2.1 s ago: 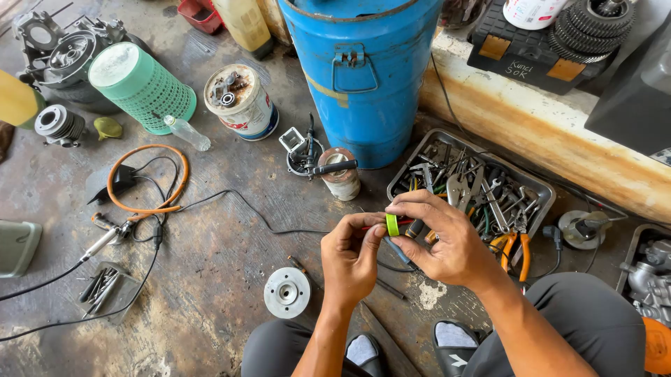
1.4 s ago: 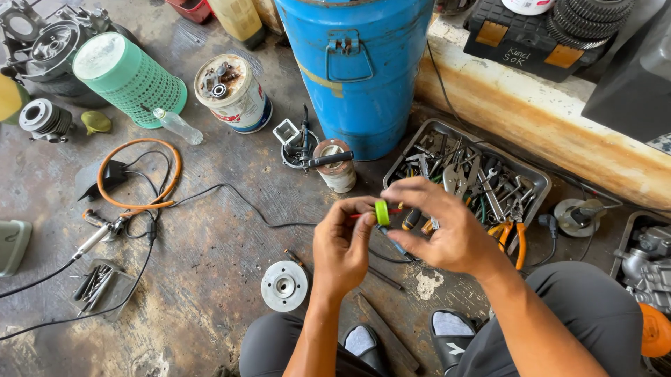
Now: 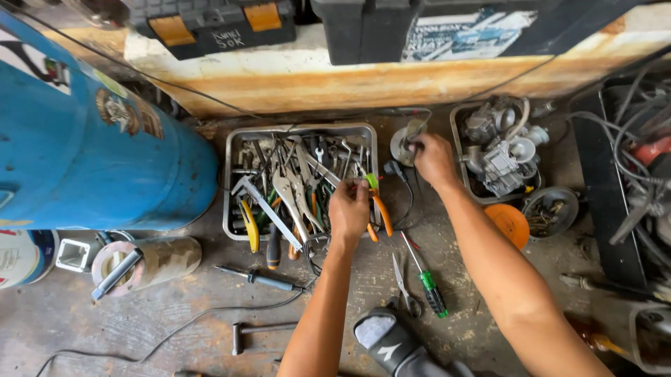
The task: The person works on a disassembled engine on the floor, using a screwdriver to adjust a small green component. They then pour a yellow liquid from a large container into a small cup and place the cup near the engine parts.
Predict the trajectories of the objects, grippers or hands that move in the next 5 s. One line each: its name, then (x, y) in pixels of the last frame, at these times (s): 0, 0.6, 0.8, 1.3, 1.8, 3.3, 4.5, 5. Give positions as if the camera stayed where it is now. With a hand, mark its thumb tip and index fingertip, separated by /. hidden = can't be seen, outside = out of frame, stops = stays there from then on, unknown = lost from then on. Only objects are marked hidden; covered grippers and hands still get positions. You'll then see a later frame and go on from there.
small green cap with thin red tube: (370, 181) (383, 172) (382, 173) (379, 174) (374, 174) (365, 175) (170, 363) (270, 284)
black power plug: (393, 169) (393, 169) (402, 167) (426, 155) (421, 146) (418, 149) (414, 144) (414, 144)
blue-handled soldering iron: (267, 281) (267, 281) (267, 281) (267, 281) (267, 281) (267, 281) (260, 286) (324, 226)
left hand: (365, 181)/(364, 185) (377, 173)/(377, 176) (375, 174)/(375, 178) (371, 175)/(371, 180) (366, 176)/(367, 180) (358, 179)/(354, 182) (159, 372)/(161, 368) (264, 287)/(260, 283)
right hand: (413, 148)/(413, 141) (434, 190)/(434, 187) (424, 172)/(425, 169) (426, 170)/(433, 148) (419, 159)/(428, 141) (417, 162)/(421, 156) (280, 297)/(284, 285) (326, 243)/(329, 227)

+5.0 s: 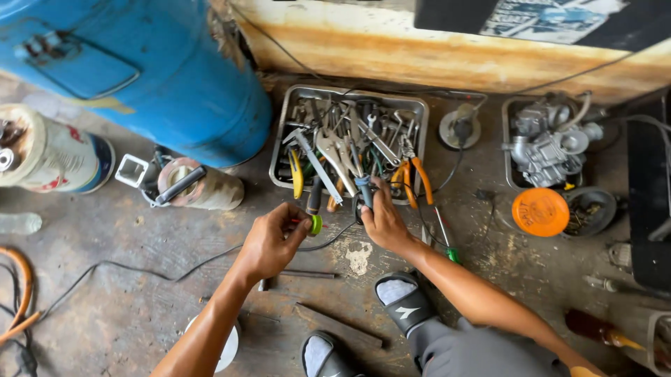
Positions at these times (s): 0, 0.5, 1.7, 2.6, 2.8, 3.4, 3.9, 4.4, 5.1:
small green cap with thin red tube: (316, 224) (343, 208) (433, 158) (383, 192) (382, 192) (384, 187) (373, 191) (362, 188) (359, 185)
blue-handled soldering iron: (365, 188) (461, 154) (497, 142) (484, 142) stops
left hand: (310, 225)/(306, 222) (337, 208)/(333, 207) (428, 159)/(423, 158) (373, 189)/(379, 191) (373, 190)/(378, 190) (369, 192)/(373, 188) (364, 196)/(365, 195) (356, 194)/(355, 189) (351, 193)/(351, 189)
right hand: (363, 207)/(368, 192) (439, 178)/(430, 185) (483, 160)/(498, 151) (377, 203)/(378, 175) (379, 200)/(380, 175) (385, 194)/(382, 169) (369, 203)/(370, 178) (359, 201)/(357, 176) (356, 197)/(354, 171)

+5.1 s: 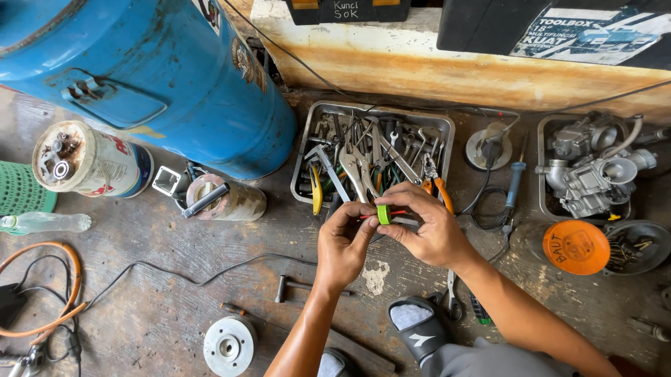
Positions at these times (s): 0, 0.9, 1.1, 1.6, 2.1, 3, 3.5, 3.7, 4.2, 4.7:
small green cap with thin red tube: (384, 215) (383, 213) (383, 214) (384, 212) (385, 217) (381, 215) (403, 230) (425, 229) (409, 229) (391, 220)
black-handled scissors: (451, 296) (451, 296) (451, 296) (451, 296) (451, 296) (451, 296) (451, 296) (451, 296) (444, 280) (447, 297)
left hand: (376, 222)/(376, 217) (377, 219)/(375, 216) (376, 218)/(375, 217) (374, 221)/(372, 216) (372, 220)/(375, 218) (373, 217)/(374, 216) (400, 238)/(395, 233) (419, 236)/(412, 229) (418, 242)/(411, 219) (401, 230)/(392, 210)
right hand: (381, 227)/(380, 202) (383, 227)/(380, 202) (383, 228)/(380, 203) (383, 226)/(381, 201) (384, 228)/(383, 205) (376, 229)/(376, 203) (459, 206)/(453, 184) (474, 252)/(472, 247) (431, 308)/(440, 289) (459, 317)/(448, 278)

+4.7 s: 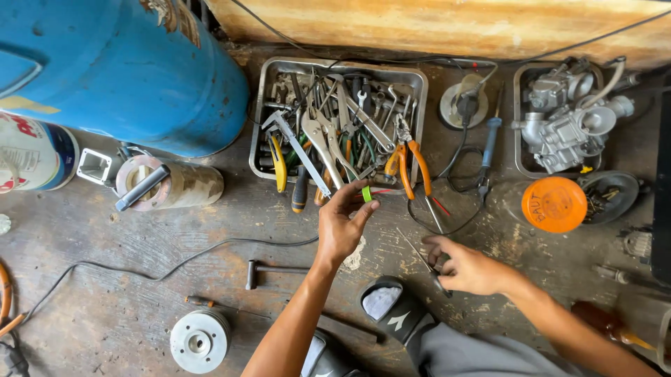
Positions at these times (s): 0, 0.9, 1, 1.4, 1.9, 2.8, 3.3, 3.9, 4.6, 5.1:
small green cap with thin red tube: (367, 194) (370, 204) (367, 205) (343, 217) (383, 236) (399, 233) (399, 233) (386, 235) stops
black-handled scissors: (428, 264) (390, 232) (388, 232) (367, 243) (401, 261) (417, 259) (417, 258) (419, 254) (418, 251) (417, 260)
left hand: (379, 203)/(367, 182) (380, 216)/(363, 209) (379, 216)/(361, 209) (352, 227)/(337, 223) (391, 246)/(377, 241) (409, 242)/(396, 240) (406, 240)/(395, 239) (380, 238)/(383, 228) (375, 235)/(381, 224) (378, 236)/(381, 222)
right hand: (440, 282)/(427, 243) (386, 252)/(380, 228) (387, 253)/(379, 231) (363, 262)/(356, 252) (397, 276)/(402, 285) (411, 272)/(415, 280) (411, 271)/(414, 278) (429, 276)/(426, 247) (424, 265)/(417, 238) (415, 245)/(411, 233)

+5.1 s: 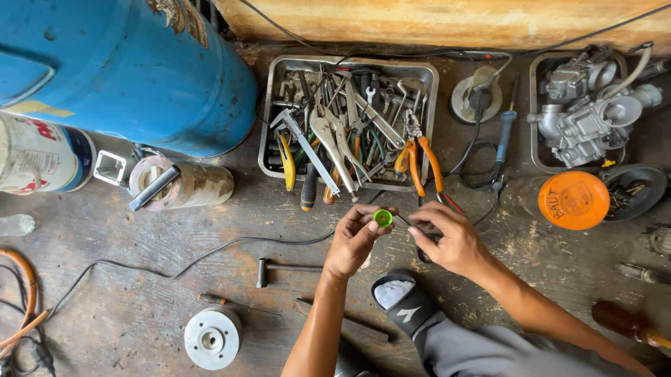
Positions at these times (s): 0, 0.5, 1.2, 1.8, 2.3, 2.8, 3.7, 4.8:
small green cap with thin red tube: (383, 218) (387, 214) (401, 219) (380, 216) (377, 214) (325, 204) (246, 263) hidden
left hand: (375, 222)/(379, 209) (393, 229)/(379, 202) (412, 228)/(392, 211) (368, 228)/(372, 206) (376, 227)/(369, 205) (327, 210)/(325, 193) (246, 256)/(253, 247) unknown
right hand: (413, 231)/(408, 219) (394, 218)/(393, 214) (402, 222)/(400, 222) (386, 228)/(388, 219) (382, 218)/(382, 214) (408, 182)/(404, 165) (239, 289)/(216, 269) unknown

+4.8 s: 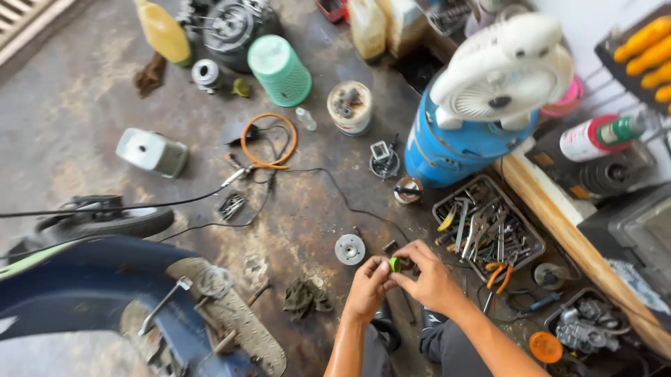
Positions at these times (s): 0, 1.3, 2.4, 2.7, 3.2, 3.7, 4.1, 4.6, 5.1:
small green cap with thin red tube: (396, 265) hidden hidden hidden hidden hidden hidden (221, 55) (232, 63)
yellow-green funnel: (241, 88) (241, 88) (241, 88) (254, 86) (262, 85) (268, 98) (239, 67) (231, 55) (242, 66)
small clear plastic bottle: (306, 118) (306, 118) (306, 118) (306, 118) (306, 118) (317, 117) (275, 90) (254, 80) (251, 78)
left hand: (385, 266)/(389, 264) (173, 94)/(186, 98) (221, 71)/(227, 80) (235, 92)/(242, 94) (261, 88)/(259, 91) (263, 95)/(262, 97) (234, 64)/(233, 65) (224, 56)/(226, 56) (235, 64)/(238, 65)
right hand: (397, 277)/(395, 261) (200, 62)/(197, 50) (240, 67)/(244, 67) (252, 100)/(254, 98) (257, 96)/(260, 97) (318, 121)/(323, 119) (279, 90)/(289, 90) (253, 84)/(257, 76) (247, 77)/(250, 73)

